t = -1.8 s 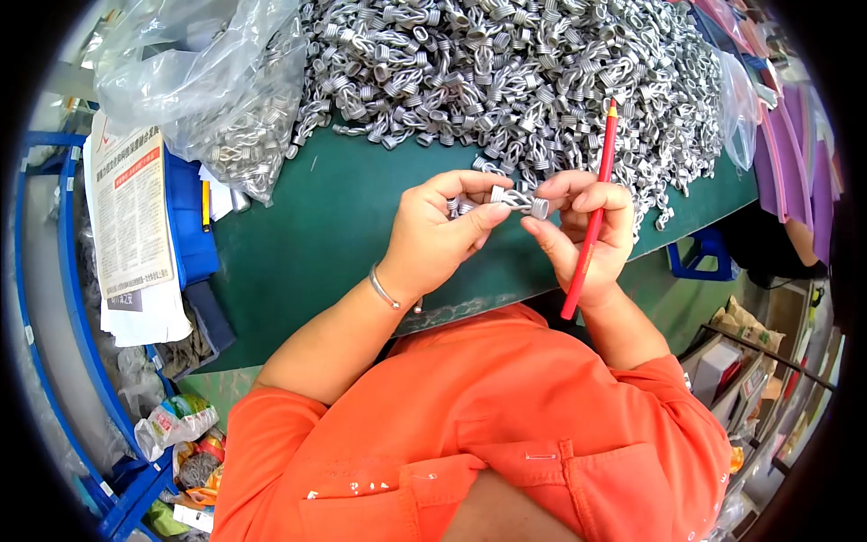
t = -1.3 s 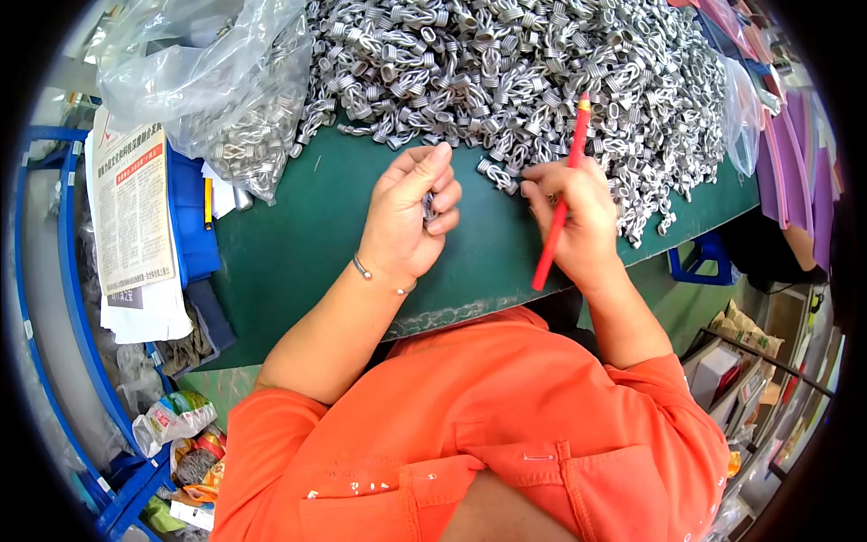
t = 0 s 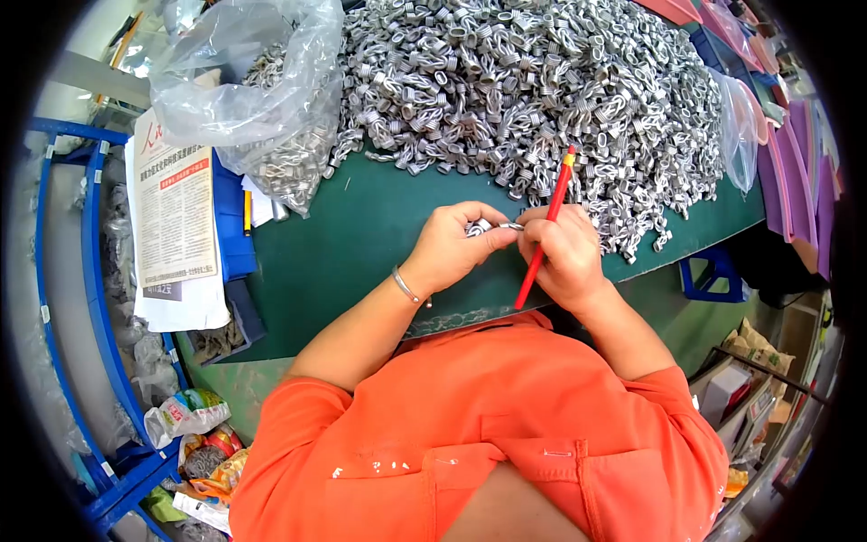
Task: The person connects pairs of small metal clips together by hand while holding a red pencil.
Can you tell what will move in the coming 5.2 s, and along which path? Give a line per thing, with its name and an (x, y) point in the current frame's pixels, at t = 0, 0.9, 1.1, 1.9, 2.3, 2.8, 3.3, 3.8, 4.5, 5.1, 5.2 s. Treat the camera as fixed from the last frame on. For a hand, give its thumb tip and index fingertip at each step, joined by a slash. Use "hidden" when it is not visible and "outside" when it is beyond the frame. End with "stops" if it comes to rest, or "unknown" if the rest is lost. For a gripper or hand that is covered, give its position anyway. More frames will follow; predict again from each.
red pencil: (547, 228) (561, 235) (560, 234) (566, 42) (662, 23) (604, 99) (550, 204) (569, 219) (532, 156) (532, 198) (535, 206)
handful of metal clips: (477, 228) (453, 235) (451, 231) (404, 208) (407, 222) (442, 209) (427, 223) (439, 234) (436, 248) (426, 219) (425, 223)
small metal clip: hidden hidden hidden hidden hidden hidden (482, 211) (500, 219) hidden hidden hidden
left hand: (508, 237)/(504, 226) (499, 243)/(492, 223) (497, 235)/(488, 219) (432, 188)/(443, 181) (428, 200)/(435, 199) (474, 199)/(479, 194) (471, 222)/(468, 201) (476, 230)/(481, 208) (454, 207)/(451, 213) (464, 218)/(459, 199) (467, 223)/(457, 199)
right hand: (525, 236)/(533, 233) (522, 249)/(544, 238) (518, 248)/(541, 238) (524, 46)/(541, 44) outside (593, 109)/(598, 104) (515, 206)/(528, 201) (518, 234)/(559, 209) (516, 172)/(518, 158) (496, 195)/(515, 184) (500, 205)/(518, 196)

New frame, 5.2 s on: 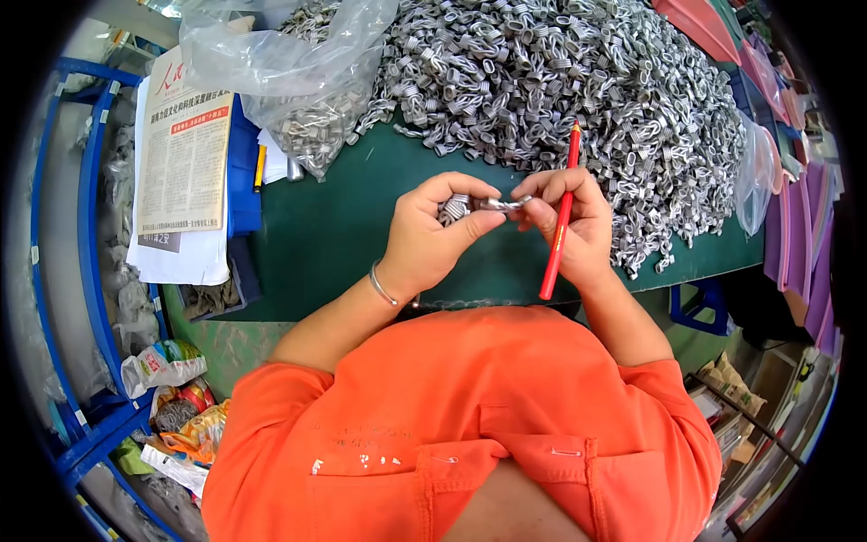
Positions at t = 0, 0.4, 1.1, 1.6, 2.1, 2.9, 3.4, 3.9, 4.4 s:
red pencil: (564, 211) (586, 227) (557, 141) (558, 214) (569, 231) (525, 186) (551, 193) (538, 207) (517, 145)
handful of metal clips: (454, 209) (460, 213) (452, 226) (459, 217) (459, 229) (445, 201) (445, 208) (458, 226) (436, 200)
small metal clip: hidden hidden hidden hidden hidden (476, 182) (496, 194) (474, 211) hidden
left hand: (496, 216)/(490, 190) (493, 217)/(499, 199) (477, 199)/(475, 200) (499, 216)/(492, 199) (483, 208)/(495, 193) (476, 190)/(474, 181) (488, 211)/(485, 192) (467, 186)/(480, 183) (468, 186)/(464, 176)
right hand: (530, 204)/(549, 199) (524, 228)/(573, 219) (549, 149)/(554, 145) (522, 221)/(544, 207) (508, 238)/(550, 231) (501, 195)/(506, 192) (516, 195)/(542, 181) (489, 212)/(517, 207) (509, 160)/(499, 146)

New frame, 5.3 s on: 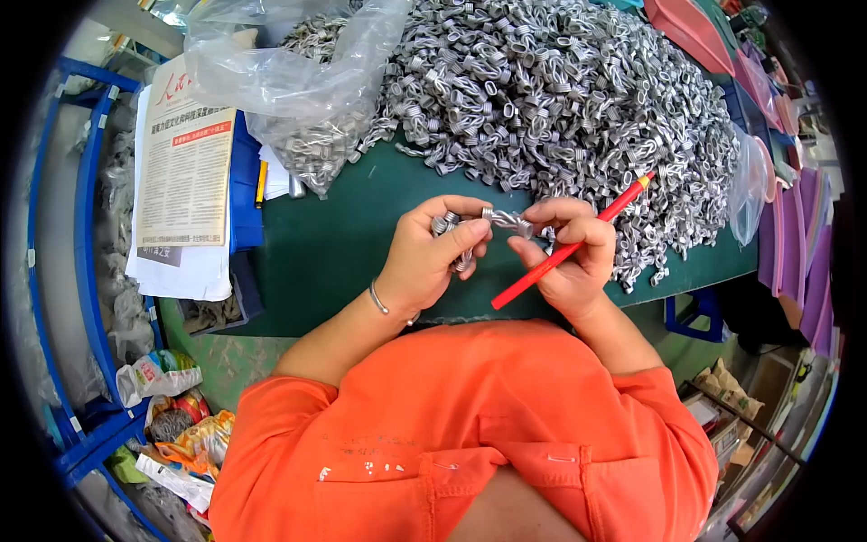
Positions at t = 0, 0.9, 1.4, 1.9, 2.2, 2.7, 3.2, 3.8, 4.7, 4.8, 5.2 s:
red pencil: (574, 241) (511, 209) (528, 267) (516, 278) (531, 261) (566, 266) (572, 178) (562, 247) (601, 183) (576, 216) (559, 241)
handful of metal clips: (451, 236) (330, 371) hidden hidden hidden hidden hidden hidden hidden hidden hidden
small metal clip: hidden (489, 217) (484, 263) (467, 288) (483, 264) (505, 253) (467, 237) hidden hidden hidden hidden
small metal clip: hidden hidden hidden hidden hidden hidden hidden hidden (563, 155) (528, 197) (515, 238)
left hand: (483, 225)/(486, 210) (331, 360)/(341, 355) (421, 245)/(436, 245) (402, 350)/(405, 332) (474, 278)/(472, 262) (485, 250)/(491, 239) (490, 234)/(486, 237) (498, 245)/(498, 225) (486, 228)/(486, 219) (498, 232)/(495, 216) (512, 254)/(511, 233)
right hand: (513, 238)/(558, 232) (496, 217)/(498, 203) (502, 263)/(506, 254) (489, 281)/(506, 269) (500, 266)/(516, 251) (513, 266)/(547, 263) (562, 182)/(565, 179) (521, 249)/(551, 240) (574, 179)/(586, 179) (544, 210)/(567, 211) (525, 241)/(551, 230)

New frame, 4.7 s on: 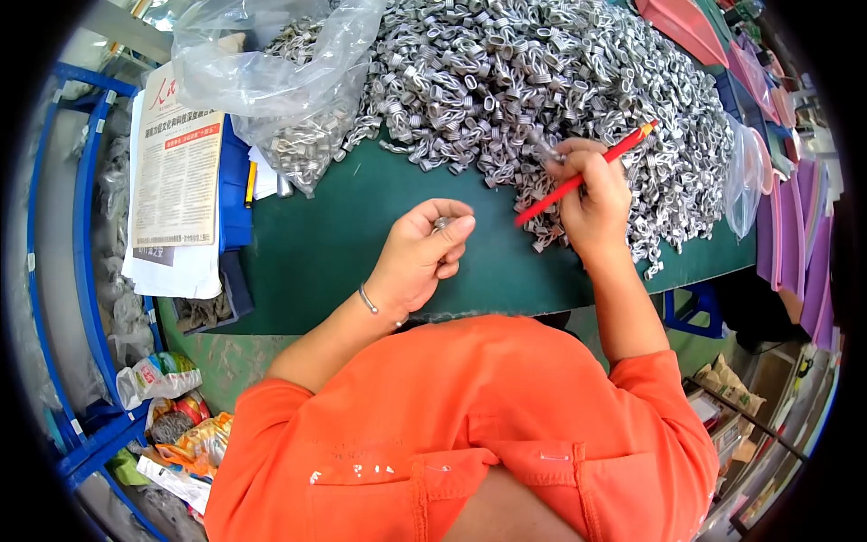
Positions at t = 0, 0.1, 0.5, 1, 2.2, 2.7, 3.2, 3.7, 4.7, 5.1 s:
red pencil: (585, 173) (558, 207) (542, 233) (546, 253) (554, 248) (485, 204) (543, 220) (549, 260) (509, 185) (522, 209)
handful of metal clips: (442, 225) (442, 224) (454, 242) (450, 235) (435, 235) (410, 224) (419, 236) (430, 241) (419, 245) (423, 218)
small metal clip: (545, 146) (508, 188) (496, 231) (485, 233) hidden hidden hidden hidden hidden hidden
small metal clip: hidden hidden hidden hidden hidden hidden (479, 207) (463, 225) (438, 216) hidden
left hand: (466, 222)/(468, 213) (478, 225)/(476, 210) (493, 247)/(491, 225) (477, 227)/(490, 209) (462, 216)/(474, 203) (408, 195)/(413, 184) (434, 206)/(439, 199) (441, 215)/(458, 199) (430, 209)/(441, 204) (463, 214)/(452, 194)
right hand: (558, 170)/(569, 169) (525, 202)/(549, 202) (506, 234)/(533, 222) (497, 255)/(531, 250) (503, 242)/(539, 245) (475, 209)/(478, 201) (510, 196)/(532, 199) (494, 251)/(530, 256) (510, 186)/(503, 186) (498, 211)/(516, 209)

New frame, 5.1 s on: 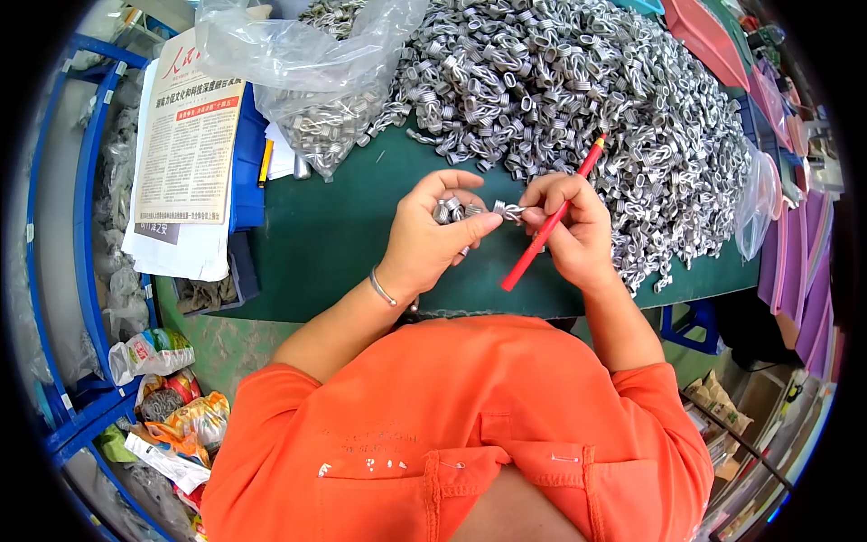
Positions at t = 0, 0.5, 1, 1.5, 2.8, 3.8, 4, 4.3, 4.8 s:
red pencil: (554, 214) (568, 234) (598, 233) (557, 252) (556, 259) (607, 230) (585, 258) (566, 255) (571, 276)
handful of metal clips: (454, 214) (462, 235) (447, 264) (373, 321) hidden hidden hidden hidden hidden
small metal clip: hidden hidden hidden hidden (513, 254) (477, 240) hidden hidden hidden
small metal clip: hidden hidden hidden hidden hidden hidden (527, 235) (522, 249) (496, 242)
left hand: (496, 214)/(485, 192) (504, 236)/(507, 218) (437, 236)/(465, 217) (376, 305)/(387, 302) (495, 277)/(499, 254) (506, 242)/(506, 237) (516, 242)/(516, 230) (515, 264)/(517, 241) (495, 220)/(512, 216)
right hand: (530, 213)/(549, 214) (527, 239)/(568, 228) (571, 218)/(591, 226) (543, 255)/(551, 248) (523, 258)/(549, 245) (584, 219)/(602, 225) (547, 249)/(573, 256) (537, 254)/(554, 243) (530, 262)/(560, 260)

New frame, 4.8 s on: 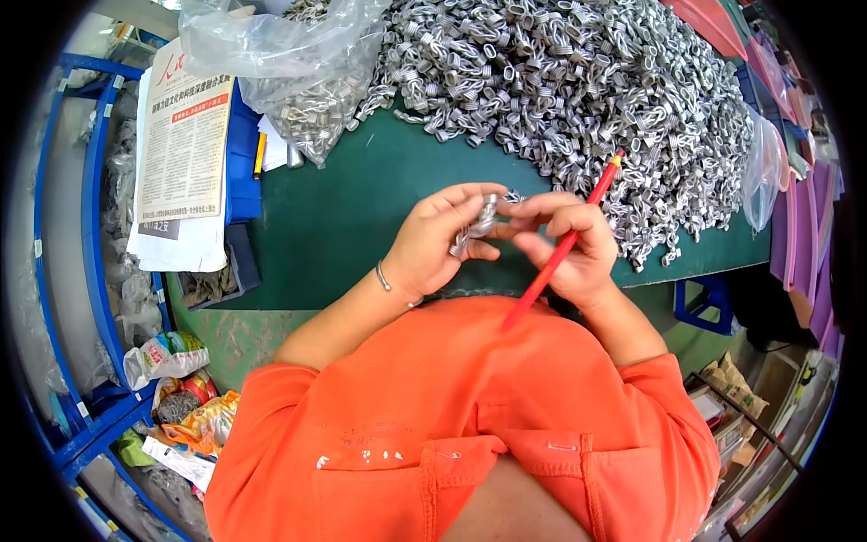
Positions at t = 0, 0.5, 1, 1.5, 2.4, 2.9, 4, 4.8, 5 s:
red pencil: (565, 244) (550, 209) (557, 219) (560, 221) (535, 178) (552, 208) (516, 195) (535, 155) (502, 160)
handful of metal clips: (462, 243) (450, 212) (451, 214) (446, 222) (419, 190) (422, 199) (431, 208) (425, 223) (428, 231)
small metal clip: (515, 198) (502, 206) (499, 216) (452, 206) hidden hidden hidden hidden hidden
left hand: (483, 191)/(502, 187) (482, 206)/(483, 203) (488, 225)/(479, 200) (454, 183)/(467, 178) (453, 188)/(453, 178) (464, 204)/(464, 182) (468, 206)/(462, 187) (431, 177)/(432, 183) (441, 187)/(437, 189)
right hand: (520, 231)/(551, 227) (519, 215)/(536, 213) (525, 221)/(545, 209) (511, 215)/(543, 211) (501, 172)/(517, 162) (501, 210)/(545, 193) (493, 189)/(504, 180) (519, 148)/(527, 148) (501, 163)/(497, 160)

